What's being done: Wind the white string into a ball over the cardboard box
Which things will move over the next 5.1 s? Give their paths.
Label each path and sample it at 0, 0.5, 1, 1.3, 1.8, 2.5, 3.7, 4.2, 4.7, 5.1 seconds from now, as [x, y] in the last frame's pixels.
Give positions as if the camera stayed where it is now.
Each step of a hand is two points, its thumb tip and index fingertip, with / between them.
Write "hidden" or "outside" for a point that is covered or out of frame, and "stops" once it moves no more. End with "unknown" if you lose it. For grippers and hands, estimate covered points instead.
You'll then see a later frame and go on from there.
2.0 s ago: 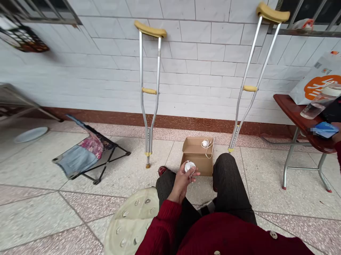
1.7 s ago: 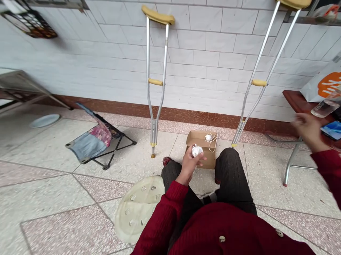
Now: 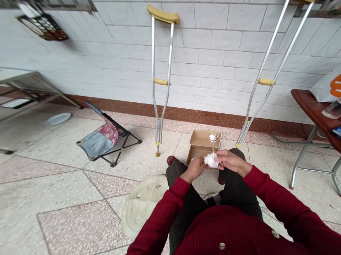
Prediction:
large white string ball: [212, 161] [215, 140] [214, 173] [214, 141] [217, 181] [210, 181] [212, 147] [217, 156] [210, 179] [212, 146]
left hand: [211, 162]/[209, 169] [214, 155]/[213, 164] [204, 146]/[204, 151] [213, 153]/[211, 160] [203, 156]/[203, 160] [202, 157]/[202, 162] [209, 163]/[210, 170] [211, 156]/[211, 161] [203, 155]/[204, 159] [210, 164]/[210, 171]
right hand: [214, 160]/[212, 161] [214, 141]/[219, 139] [216, 172]/[216, 170] [215, 142]/[218, 141] [219, 182]/[217, 179] [211, 179]/[211, 176] [214, 148]/[215, 146] [216, 155]/[218, 155] [212, 179]/[211, 175] [214, 147]/[215, 146]

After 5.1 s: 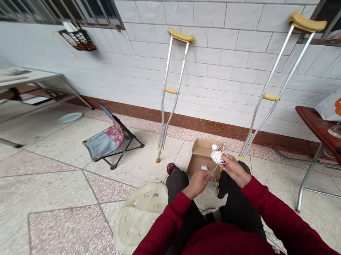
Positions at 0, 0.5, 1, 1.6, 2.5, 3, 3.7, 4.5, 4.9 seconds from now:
large white string ball: [217, 157] [218, 169] [213, 190] [215, 165] [220, 152] [218, 168] [216, 195] [218, 175] [223, 155]
left hand: [213, 175]/[213, 183] [217, 173]/[216, 176] [211, 171]/[210, 176] [211, 175]/[210, 182] [213, 172]/[213, 179] [215, 165]/[213, 169] [208, 164]/[208, 169] [216, 168]/[215, 172] [214, 177]/[212, 186]
right hand: [219, 157]/[219, 157] [218, 169]/[218, 167] [215, 191]/[214, 187] [217, 166]/[217, 162] [222, 157]/[222, 154] [218, 168]/[219, 165] [217, 194]/[216, 191] [217, 176]/[219, 173] [224, 157]/[226, 154]

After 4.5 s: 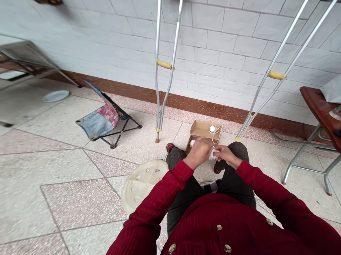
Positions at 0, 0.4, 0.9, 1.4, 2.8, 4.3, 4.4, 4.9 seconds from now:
large white string ball: [214, 154] [219, 135] [209, 163] [217, 139] [214, 133] [222, 108] stops
left hand: [213, 147]/[211, 150] [210, 155]/[208, 163] [208, 143]/[207, 146] [211, 157]/[209, 163] [213, 148]/[213, 156] [218, 118]/[218, 127] [218, 123]/[217, 132] [218, 145]/[218, 152]
right hand: [213, 155]/[215, 152] [221, 137]/[223, 134] [211, 165]/[211, 160] [220, 140]/[219, 137] [215, 135]/[218, 133] [223, 111]/[222, 102] [223, 110]/[221, 102] [223, 111]/[222, 109]

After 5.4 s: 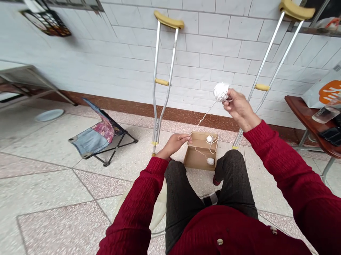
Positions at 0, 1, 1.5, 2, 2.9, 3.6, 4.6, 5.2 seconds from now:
large white string ball: [221, 91] [206, 122] [215, 123] [223, 114] [219, 107] [214, 119] [216, 158] [217, 132]
left hand: [192, 139]/[194, 144] [208, 132]/[210, 136] [202, 145]/[204, 153] [201, 163]/[200, 171] unknown
right hand: [222, 91]/[222, 94] [207, 121]/[207, 120] [215, 124]/[216, 122] [224, 113]/[225, 112] [220, 109]/[221, 105] [216, 122]/[216, 117] [215, 158]/[215, 153] [217, 131]/[218, 131]

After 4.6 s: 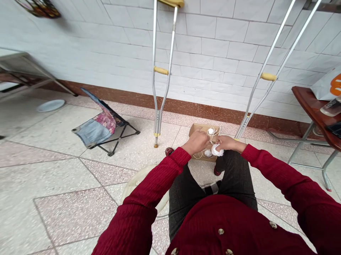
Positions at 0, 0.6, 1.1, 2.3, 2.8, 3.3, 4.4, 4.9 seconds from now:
large white string ball: [217, 150] [218, 124] [220, 122] [216, 151] [211, 133] [218, 126] [220, 116] [216, 123]
left hand: [209, 142]/[207, 145] [214, 143]/[214, 149] [210, 147]/[210, 154] [204, 138]/[202, 141] [210, 140]/[212, 144] [206, 147]/[207, 155] [214, 130]/[214, 132] [216, 137]/[219, 141]
right hand: [216, 150]/[216, 146] [219, 124]/[219, 124] [220, 120]/[223, 121] [217, 151]/[216, 146] [212, 135]/[211, 128] [218, 126]/[220, 123] [221, 120]/[220, 112] [216, 125]/[215, 119]

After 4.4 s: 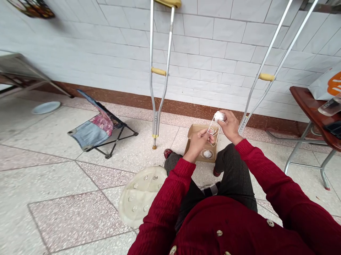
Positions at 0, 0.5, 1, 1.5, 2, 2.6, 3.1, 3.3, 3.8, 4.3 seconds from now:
large white string ball: [219, 117] [215, 124] [218, 119] [215, 121] [218, 121] [217, 125] [213, 135] [212, 154] [211, 144] [208, 169]
left hand: [213, 131]/[213, 133] [215, 138]/[217, 142] [208, 149]/[210, 154] [216, 129]/[214, 126] [209, 138]/[210, 139] [214, 143]/[218, 148] [203, 151]/[203, 156] [201, 141]/[202, 144] [211, 156]/[211, 161] [203, 160]/[208, 163]
right hand: [220, 121]/[219, 113] [215, 126]/[213, 119] [218, 121]/[216, 114] [216, 123]/[215, 114] [219, 124]/[218, 115] [217, 127]/[216, 120] [214, 135]/[214, 134] [213, 155]/[210, 149] [212, 145]/[212, 143] [211, 174]/[207, 164]

